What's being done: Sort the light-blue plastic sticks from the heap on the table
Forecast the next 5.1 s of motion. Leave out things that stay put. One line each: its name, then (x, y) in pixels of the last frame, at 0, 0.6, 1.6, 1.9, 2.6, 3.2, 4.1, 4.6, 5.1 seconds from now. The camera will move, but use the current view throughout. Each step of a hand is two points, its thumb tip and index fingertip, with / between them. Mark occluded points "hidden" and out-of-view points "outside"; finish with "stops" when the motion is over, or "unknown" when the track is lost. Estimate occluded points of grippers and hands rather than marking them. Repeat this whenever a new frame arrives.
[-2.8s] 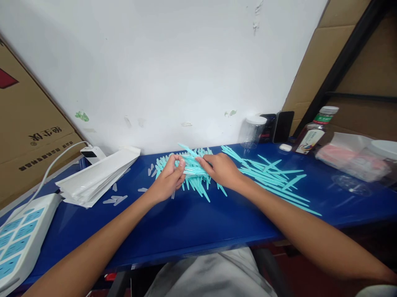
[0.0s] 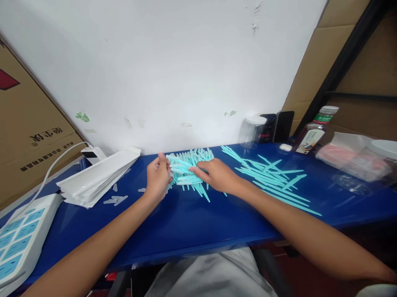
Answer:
bundle of light-blue plastic sticks: (185, 172) (184, 172) (185, 170) (185, 170) (184, 172) (183, 174) (189, 165) (190, 164) (192, 164)
left hand: (165, 151)/(168, 165) (169, 154)/(171, 167) (168, 152)/(171, 172) (170, 153)/(173, 175) (188, 174)/(183, 180) (189, 171)/(186, 183) (180, 160)/(179, 170) (175, 152)/(176, 171) (180, 158)/(182, 165)
right hand: (191, 169)/(205, 178) (190, 171)/(200, 173) (191, 167)/(200, 171) (190, 167)/(200, 171) (188, 172)/(198, 175) (189, 173)/(197, 176) (195, 163)/(204, 170) (196, 161)/(211, 168) (197, 160)/(213, 166)

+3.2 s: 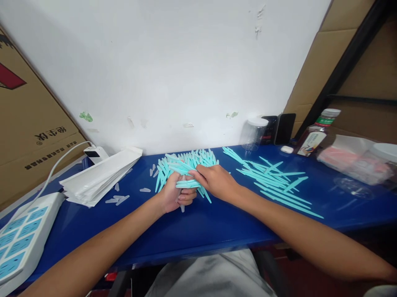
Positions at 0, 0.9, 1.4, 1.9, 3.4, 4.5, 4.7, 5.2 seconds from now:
bundle of light-blue plastic sticks: (185, 175) (191, 166) (193, 165) (195, 164) (194, 172) (193, 169) (194, 164) (195, 164)
left hand: (191, 172)/(188, 184) (183, 161)/(182, 171) (178, 153)/(178, 171) (182, 159)/(184, 165) (180, 173)/(186, 169) (178, 164)/(170, 177) (175, 156)/(163, 176) (178, 160)/(180, 168)
right hand: (191, 174)/(199, 176) (198, 164)/(206, 171) (199, 162)/(213, 168) (200, 161)/(216, 167) (200, 173)/(215, 171) (198, 168)/(214, 173) (200, 161)/(216, 170) (200, 160)/(217, 170)

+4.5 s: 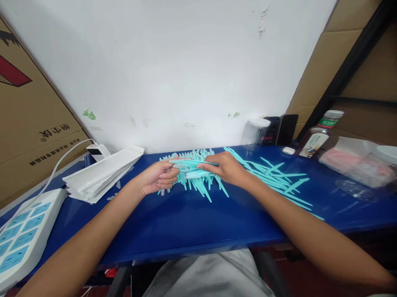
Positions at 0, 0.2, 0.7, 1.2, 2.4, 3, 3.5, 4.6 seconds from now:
bundle of light-blue plastic sticks: (194, 167) (195, 163) (196, 163) (196, 162) (199, 158) (201, 155) stops
left hand: (180, 163)/(171, 176) (176, 155)/(165, 175) (179, 158)/(181, 167) (179, 156)/(189, 168) (182, 158)/(184, 168) (191, 165)/(191, 176) (193, 170)/(191, 177) (184, 168)/(178, 177)
right hand: (199, 167)/(215, 172) (202, 160)/(217, 169) (201, 160)/(217, 170) (201, 160)/(216, 170) (202, 154)/(216, 167) (203, 152)/(217, 166) (206, 150)/(217, 162) (207, 151)/(218, 162)

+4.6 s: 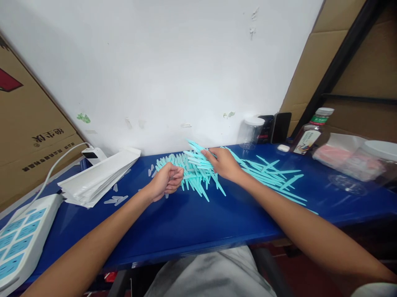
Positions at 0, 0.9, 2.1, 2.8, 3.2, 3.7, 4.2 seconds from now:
bundle of light-blue plastic sticks: (199, 155) (199, 157) (198, 157) (194, 160) (192, 160) (195, 161) (195, 163)
left hand: (180, 169)/(174, 178) (189, 167)/(194, 178) (194, 172)/(192, 174) (201, 175)/(193, 182) (201, 174)/(193, 183) (193, 168)/(187, 177) (192, 167)/(189, 176)
right hand: (202, 151)/(214, 162) (202, 151)/(213, 162) (201, 152)/(213, 163) (197, 158)/(205, 164) stops

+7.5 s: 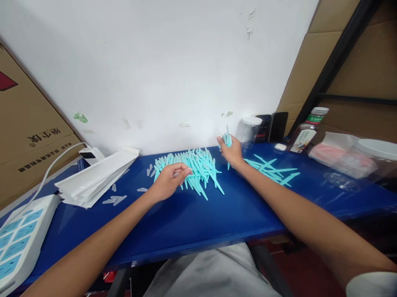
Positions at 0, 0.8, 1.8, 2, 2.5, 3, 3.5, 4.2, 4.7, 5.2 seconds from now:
bundle of light-blue plastic sticks: (228, 143) (228, 143) (211, 146) (185, 157) (176, 169) (175, 169) hidden hidden hidden hidden
small clear plastic cap: hidden hidden (165, 188) (165, 188) (165, 188) (165, 188) (164, 188) (183, 163) (183, 165) hidden
left hand: (192, 170)/(191, 176) (192, 171)/(191, 178) (170, 151)/(169, 155) (154, 143)/(155, 146) (152, 160)/(150, 165) (151, 174)/(145, 182) (157, 189)/(149, 191) (168, 157)/(172, 167) (184, 170)/(180, 181) (180, 174)/(175, 190)
right hand: (218, 137)/(222, 144) (221, 134)/(222, 148) (198, 143)/(203, 147) (176, 155)/(180, 155) (171, 161)/(179, 147) (180, 153)/(184, 153) (162, 193)/(172, 183) (184, 164)/(185, 165) (182, 166)/(178, 167) (225, 156)/(234, 154)

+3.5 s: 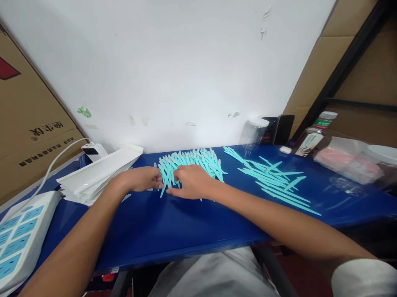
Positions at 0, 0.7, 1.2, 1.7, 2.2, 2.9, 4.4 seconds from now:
small bunch of light-blue plastic sticks: (234, 154) (234, 154) (234, 154) (235, 153) (234, 149) (214, 149) (208, 147)
small clear plastic cap: (169, 187) (190, 162) (189, 164) hidden hidden hidden hidden
left hand: (164, 188)/(155, 190) (177, 155)/(179, 166) (192, 169)/(187, 181) (188, 174)/(183, 189) (185, 166)/(179, 182) (180, 153)/(181, 167) (182, 153)/(187, 160)
right hand: (168, 192)/(178, 183) (192, 163)/(192, 164) (192, 165)/(186, 166) (230, 157)/(239, 155) (234, 152)/(237, 155) (215, 152)/(223, 158) (209, 152)/(210, 153)

